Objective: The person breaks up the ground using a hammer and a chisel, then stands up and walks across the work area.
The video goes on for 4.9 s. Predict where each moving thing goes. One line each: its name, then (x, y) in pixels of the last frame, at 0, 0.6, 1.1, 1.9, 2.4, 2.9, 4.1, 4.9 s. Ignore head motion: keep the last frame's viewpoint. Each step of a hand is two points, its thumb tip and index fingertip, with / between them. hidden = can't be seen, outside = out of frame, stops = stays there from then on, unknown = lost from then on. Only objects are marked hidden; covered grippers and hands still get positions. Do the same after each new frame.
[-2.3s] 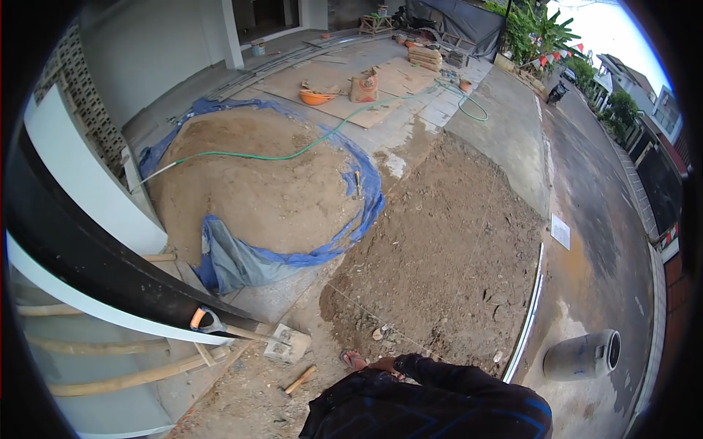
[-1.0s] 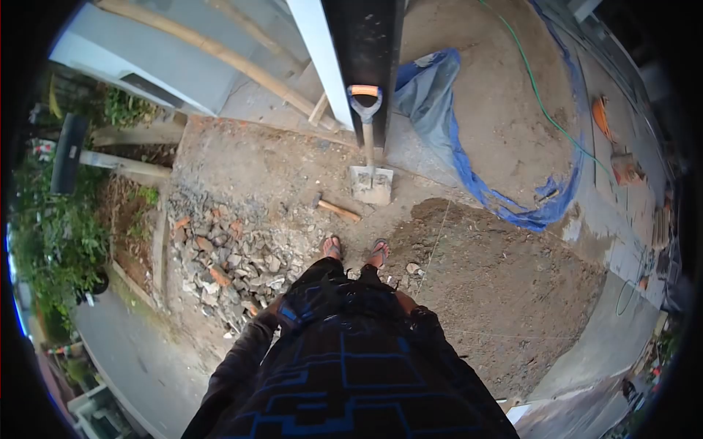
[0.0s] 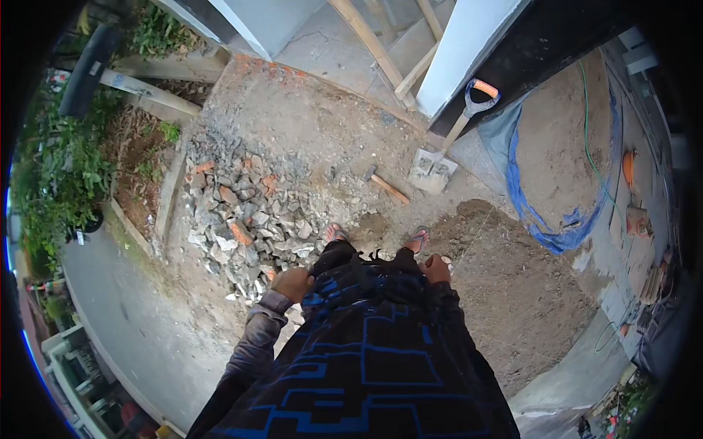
left hand: (319, 286)/(312, 278) (324, 250)/(333, 239) (386, 276)/(391, 273) (436, 287)/(422, 291) (347, 242)/(349, 242) (330, 287)/(331, 286) (337, 256)/(335, 256) (297, 256)/(294, 262)
right hand: (415, 262)/(426, 263) (376, 290)/(378, 287) (399, 321)/(396, 322) (415, 350)/(416, 348) (457, 278)/(455, 271) (369, 274)/(370, 269) (371, 264)/(375, 266) (339, 272)/(343, 268)

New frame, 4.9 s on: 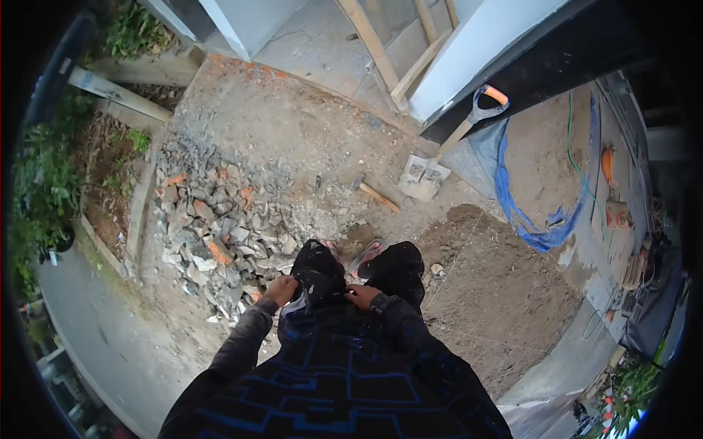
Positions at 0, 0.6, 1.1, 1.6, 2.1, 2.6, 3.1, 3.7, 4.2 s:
wooden-handled sledge hammer: (376, 194) (376, 194) (366, 190) (361, 193) (339, 194) (332, 181) (331, 182) (330, 188) (335, 162)
left hand: (295, 281)/(291, 288) (326, 213)/(323, 211) (322, 190)/(311, 181) (322, 183)/(312, 175) stops
right hand: (344, 295)/(346, 290) (377, 220)/(380, 213) (374, 204)/(378, 197) (364, 208)/(368, 202) (333, 205)/(335, 204) (330, 185)/(330, 190) (328, 184)/(330, 191) (329, 188)/(332, 191) (328, 172)/(330, 177)

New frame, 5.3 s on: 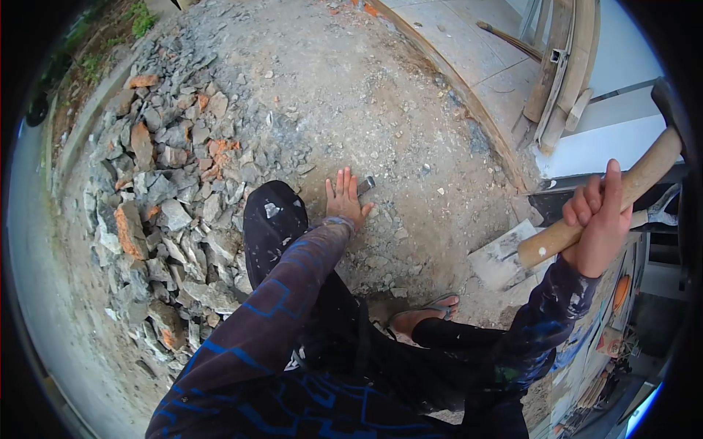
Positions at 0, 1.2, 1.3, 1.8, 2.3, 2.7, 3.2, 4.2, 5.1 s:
wooden-handled sledge hammer: (626, 189) (599, 194) (645, 184) (537, 186) (426, 216) (576, 175) (629, 214) (410, 232) (557, 197)
right hand: (605, 165)/(596, 182) (576, 184)/(577, 203) (626, 154)/(621, 174) (516, 193)/(521, 211) (413, 214)/(423, 225) (535, 152)/(529, 173) (608, 190)/(603, 213) (396, 246)/(403, 252) (536, 200)/(538, 221)

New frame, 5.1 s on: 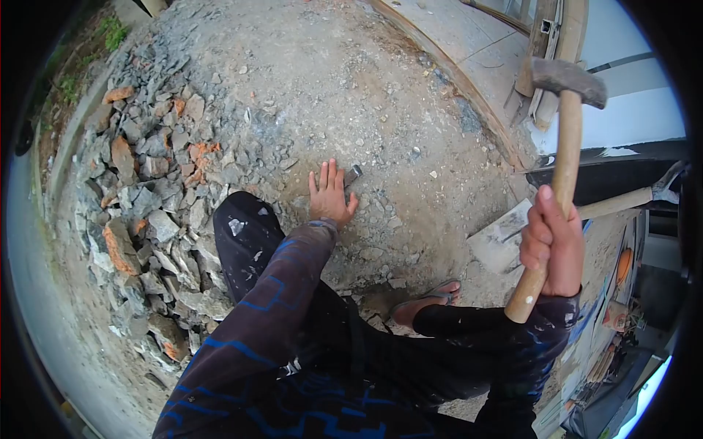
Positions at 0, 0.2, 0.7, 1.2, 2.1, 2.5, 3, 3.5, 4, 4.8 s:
wooden-handled sledge hammer: (564, 181) (625, 160) (458, 237) (635, 276) (502, 154) (620, 141) (479, 196) (391, 207) (565, 166) (401, 213)
right hand: (540, 186)/(543, 210) (594, 122)/(589, 146) (440, 257)/(441, 260) (674, 220)/(669, 202) (486, 149)/(485, 164) (588, 134)/(589, 152) (465, 212)/(475, 223) (420, 197)/(427, 201) (539, 142)/(540, 137) (389, 233)/(399, 236)

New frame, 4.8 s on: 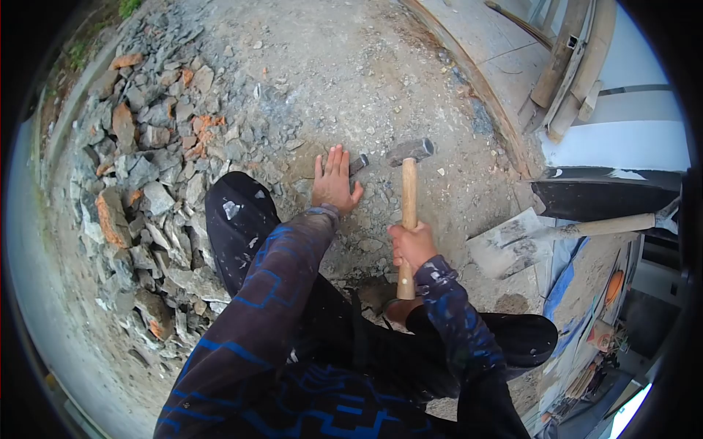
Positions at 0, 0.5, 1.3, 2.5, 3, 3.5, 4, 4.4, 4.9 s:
wooden-handled sledge hammer: (410, 206) (521, 172) (424, 199) (420, 250) (403, 243) (385, 171) (384, 173) (355, 166) (368, 176)
left hand: (357, 185)/(346, 153) (356, 182)/(344, 151) (351, 184)/(347, 153) (347, 180)/(346, 155) (323, 176)/(302, 157) stops
right hand: (395, 225)/(406, 230) (537, 169)/(538, 163) (400, 216)/(402, 224) (420, 236)/(412, 241) (393, 235)/(396, 243) (375, 179)/(387, 181) (369, 175)/(386, 172) (342, 189)/(362, 195) (357, 190)/(373, 198)

